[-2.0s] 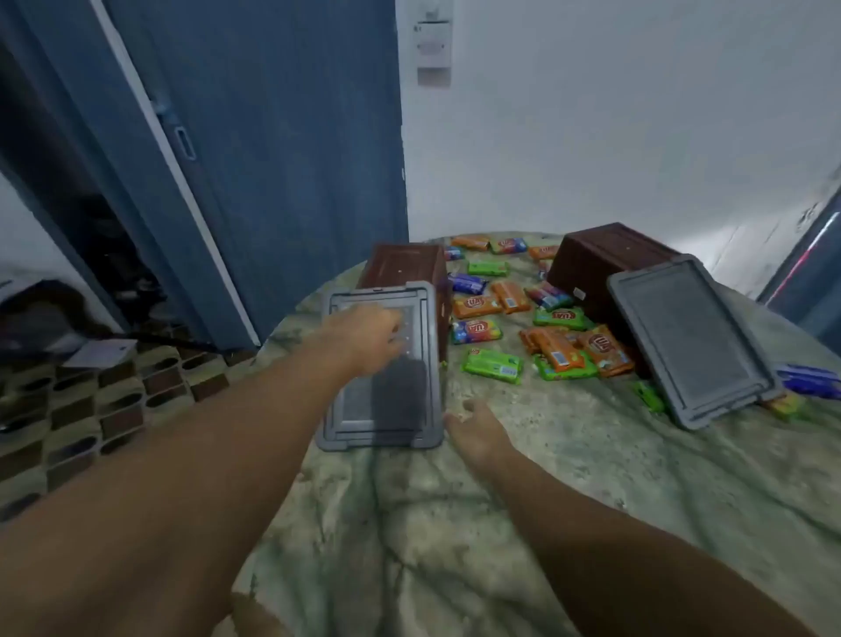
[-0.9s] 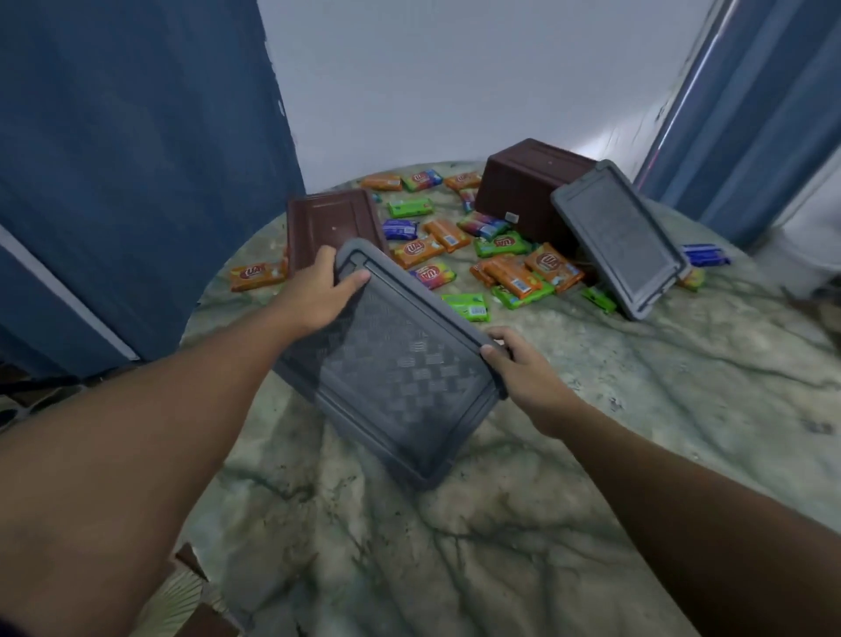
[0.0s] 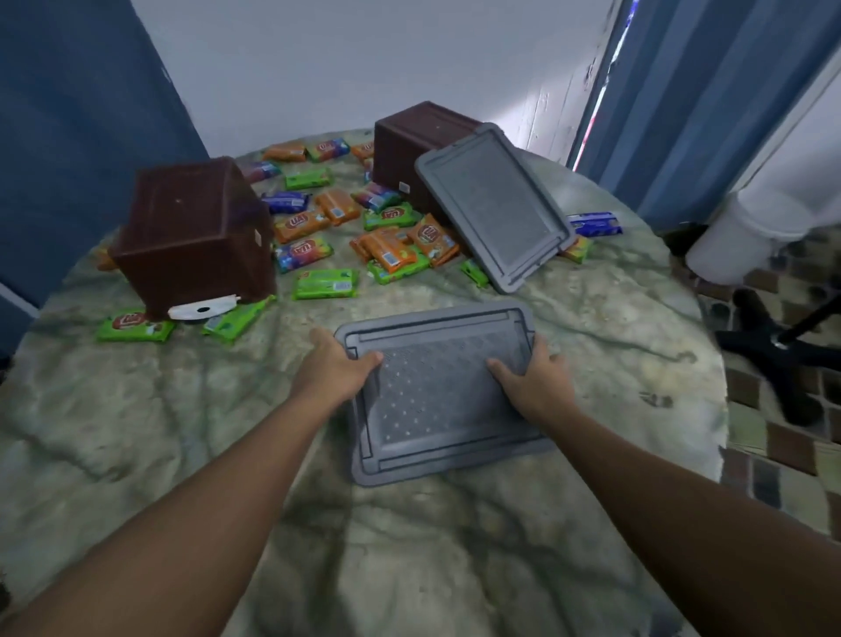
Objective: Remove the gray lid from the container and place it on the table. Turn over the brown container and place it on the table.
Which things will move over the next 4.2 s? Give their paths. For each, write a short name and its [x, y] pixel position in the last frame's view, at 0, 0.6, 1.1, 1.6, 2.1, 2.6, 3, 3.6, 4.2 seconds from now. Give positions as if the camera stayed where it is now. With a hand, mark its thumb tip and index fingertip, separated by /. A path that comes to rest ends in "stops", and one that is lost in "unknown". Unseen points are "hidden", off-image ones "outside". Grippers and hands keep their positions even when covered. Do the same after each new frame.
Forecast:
gray plastic lid: [444, 390] [544, 384] [550, 373] stops
brown plastic container: [197, 236] [197, 236] [197, 236] [197, 236] [187, 237] [207, 240] [216, 245] [153, 215] [150, 281]
left hand: [381, 351]/[329, 340] [481, 350]/[437, 342] [397, 313]/[381, 327] [165, 257]/[153, 271] [84, 223]/[76, 243] [128, 180]/[121, 179] [168, 174]/[168, 167] [67, 117]/[76, 154] outside/[35, 227]
right hand: [490, 354]/[539, 335] [584, 342]/[617, 321] [506, 327]/[518, 308] [267, 302]/[277, 301] [227, 282]/[212, 281] [194, 257]/[184, 244] [205, 265]/[189, 250] [188, 234]/[157, 223] [285, 270]/[263, 283]

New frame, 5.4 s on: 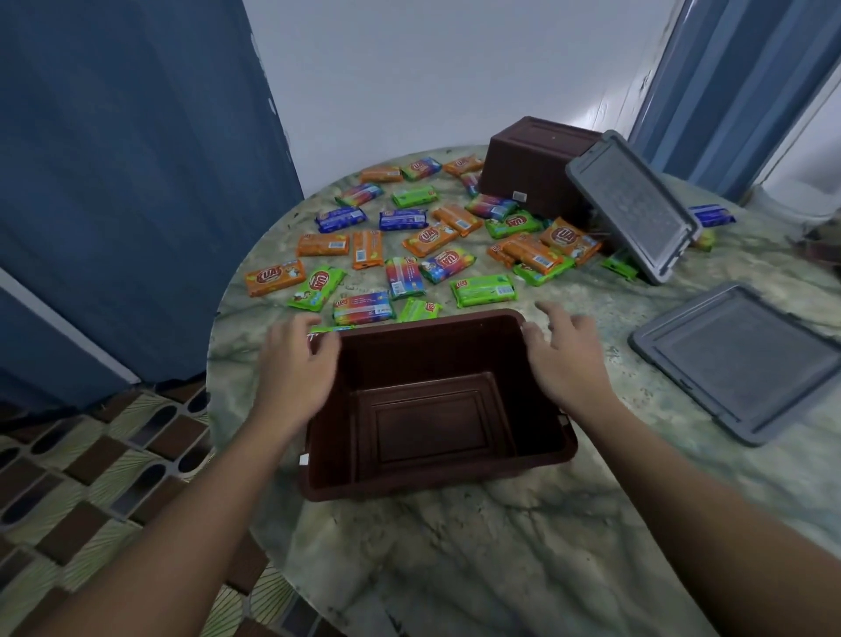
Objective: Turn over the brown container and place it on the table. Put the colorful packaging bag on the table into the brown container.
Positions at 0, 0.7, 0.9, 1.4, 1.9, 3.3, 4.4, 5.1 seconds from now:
brown plastic container: [436, 405] [382, 413] stops
green packet: [326, 330] [326, 330] [326, 330] [333, 334] [346, 339] [369, 409] [379, 408] [380, 409]
green packet: [418, 311] [418, 311] [418, 311] [402, 321] [407, 317] [401, 400] [404, 401] [407, 406]
left hand: [331, 330]/[319, 315] [329, 345]/[321, 336] [335, 309]/[330, 327] [331, 341]/[331, 318] [324, 343]/[333, 315] [362, 428]/[364, 386] [359, 407]/[371, 396] [357, 407]/[370, 393]
right hand: [530, 322]/[536, 302] [420, 334]/[413, 319] [404, 294]/[408, 311] [383, 316]/[399, 293] [391, 337]/[413, 283] [421, 401]/[406, 378] [408, 397]/[410, 379] [407, 428]/[402, 374]

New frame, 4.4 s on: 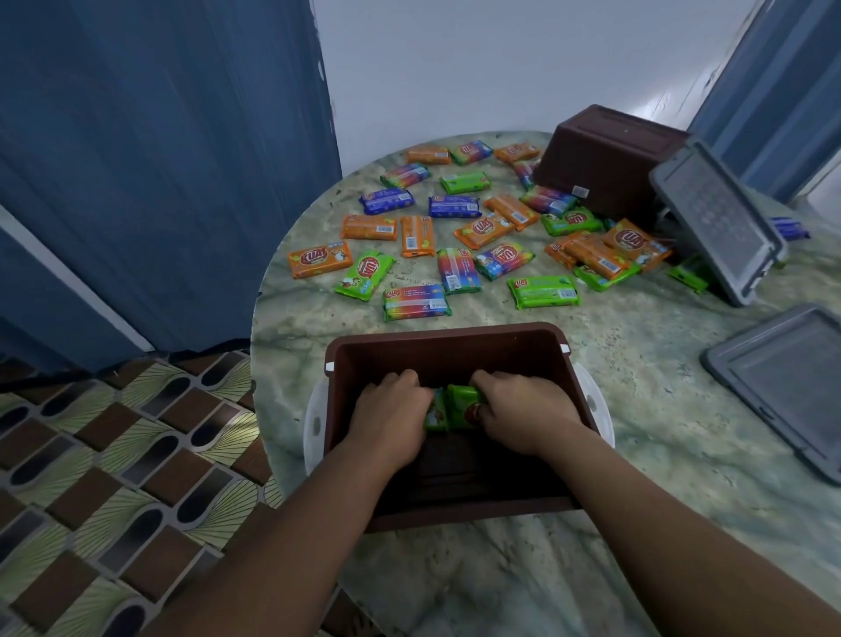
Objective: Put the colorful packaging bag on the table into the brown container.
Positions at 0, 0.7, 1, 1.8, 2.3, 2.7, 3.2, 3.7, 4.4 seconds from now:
brown plastic container: [456, 427] [456, 427] [456, 427] [459, 433] [403, 394] [379, 370] stops
green packet: [434, 410] [433, 410] [433, 411] [355, 355] stops
green packet: [464, 406] [466, 411] [464, 409] [416, 362] stops
left hand: [423, 411]/[435, 399] [422, 411]/[434, 396] [421, 413]/[435, 394] [410, 357]/[387, 335] [370, 326]/[353, 314] [357, 306]/[342, 291] [358, 307]/[345, 285] [363, 305]/[354, 282] [359, 241]/[346, 251]
right hand: [476, 405]/[476, 384] [473, 438]/[466, 377] [477, 417]/[459, 381] [472, 356]/[476, 331] [433, 329]/[440, 310] [416, 314]/[424, 296] [415, 315]/[427, 295] [404, 313]/[425, 295] [397, 284]/[411, 285]

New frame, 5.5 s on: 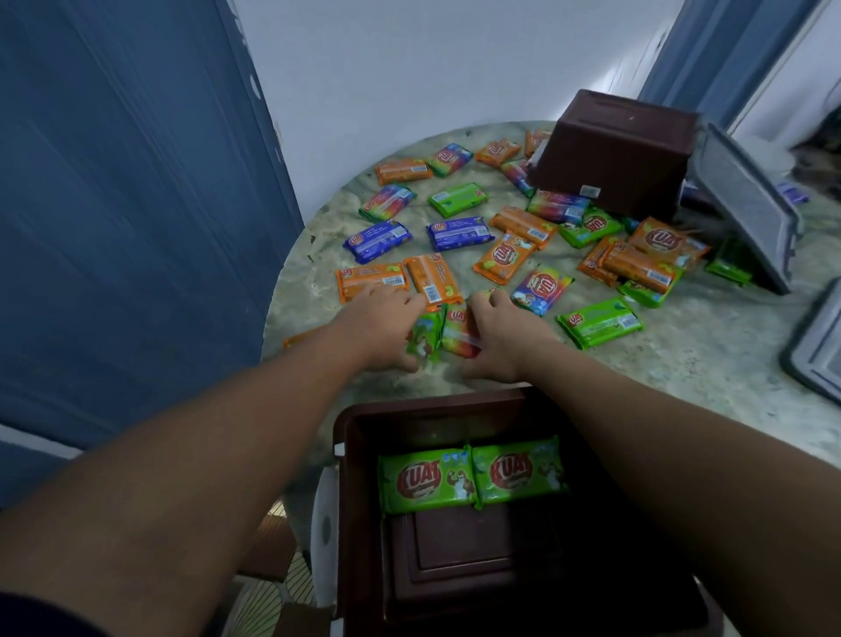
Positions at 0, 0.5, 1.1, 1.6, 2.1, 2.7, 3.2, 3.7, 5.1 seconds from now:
green packet: [424, 334] [445, 319] [457, 522] [454, 512] [459, 521] [461, 519] [460, 518] [462, 519] [378, 487]
rainbow packet: [461, 330] [506, 349] [507, 513] [499, 508] [498, 509] [505, 498] [499, 500] [498, 502] [471, 478]
left hand: [419, 363]/[417, 315] [461, 368]/[430, 304] [458, 568]/[465, 477] [468, 573]/[468, 487] [471, 569]/[480, 499] [473, 560]/[470, 489] [473, 560]/[472, 500] [472, 563]/[472, 496] [462, 535]/[474, 460]
right hand: [453, 375]/[471, 311] [499, 399]/[522, 329] [541, 560]/[508, 475] [541, 569]/[511, 476] [541, 575]/[513, 478] [523, 502]/[528, 497] [524, 513]/[506, 468] [522, 562]/[506, 468] [523, 534]/[505, 455]

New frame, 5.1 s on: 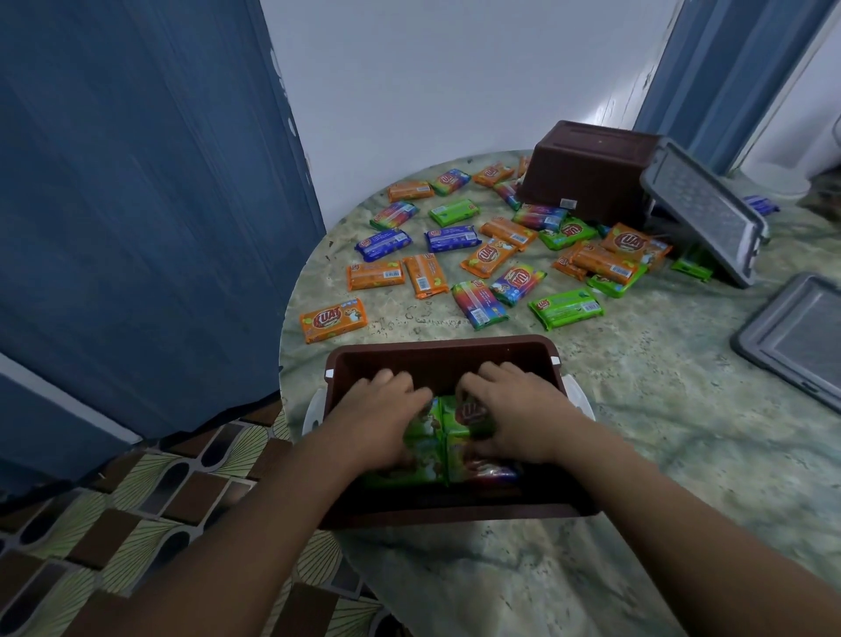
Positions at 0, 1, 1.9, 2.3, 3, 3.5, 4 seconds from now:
brown plastic container: [449, 432] [451, 435] [404, 393] stops
orange packet: [332, 319] [332, 319] [332, 319] [332, 319] [332, 319] [351, 310] [373, 268]
left hand: [419, 448]/[433, 394] [428, 371]/[413, 334] [373, 330]/[366, 317] [376, 333]/[370, 297] [365, 287]/[356, 299] [343, 336]/[348, 305] [385, 302]/[373, 265]
right hand: [465, 447]/[456, 389] [469, 370]/[464, 329] [428, 324]/[420, 304] [428, 325]/[420, 302] [432, 273]/[428, 284] [449, 305]/[473, 284] [443, 300]/[487, 268]

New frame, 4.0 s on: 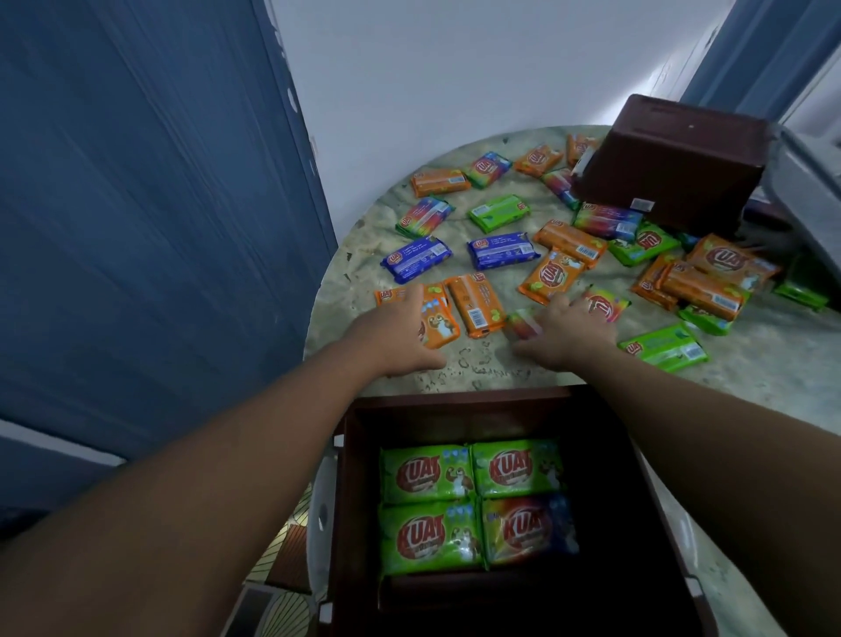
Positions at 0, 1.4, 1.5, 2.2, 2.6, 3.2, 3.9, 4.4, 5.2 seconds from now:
brown plastic container: [506, 523] [506, 523] [506, 523] [506, 523] [506, 523] [503, 538] [471, 469] [439, 401] [433, 403]
orange packet: [434, 322] [455, 465] [456, 464] [454, 455] [454, 447] [409, 383] stops
rainbow packet: [524, 324] [487, 435] [484, 417] [498, 435] [492, 436] [484, 403] stops
left hand: [444, 360]/[424, 306] [457, 491]/[464, 439] [456, 491]/[458, 442] [451, 496]/[457, 451] [451, 492]/[462, 458] [450, 444]/[442, 410] [430, 378]/[414, 356] [411, 320]/[405, 291] [417, 316]/[402, 296]
right hand: [511, 347]/[563, 300] [518, 485]/[503, 444] [520, 460]/[518, 443] [528, 507]/[506, 428] [518, 491]/[502, 442] [533, 446]/[540, 412] [529, 388]/[533, 356] [498, 340]/[509, 315] [483, 324]/[508, 320]

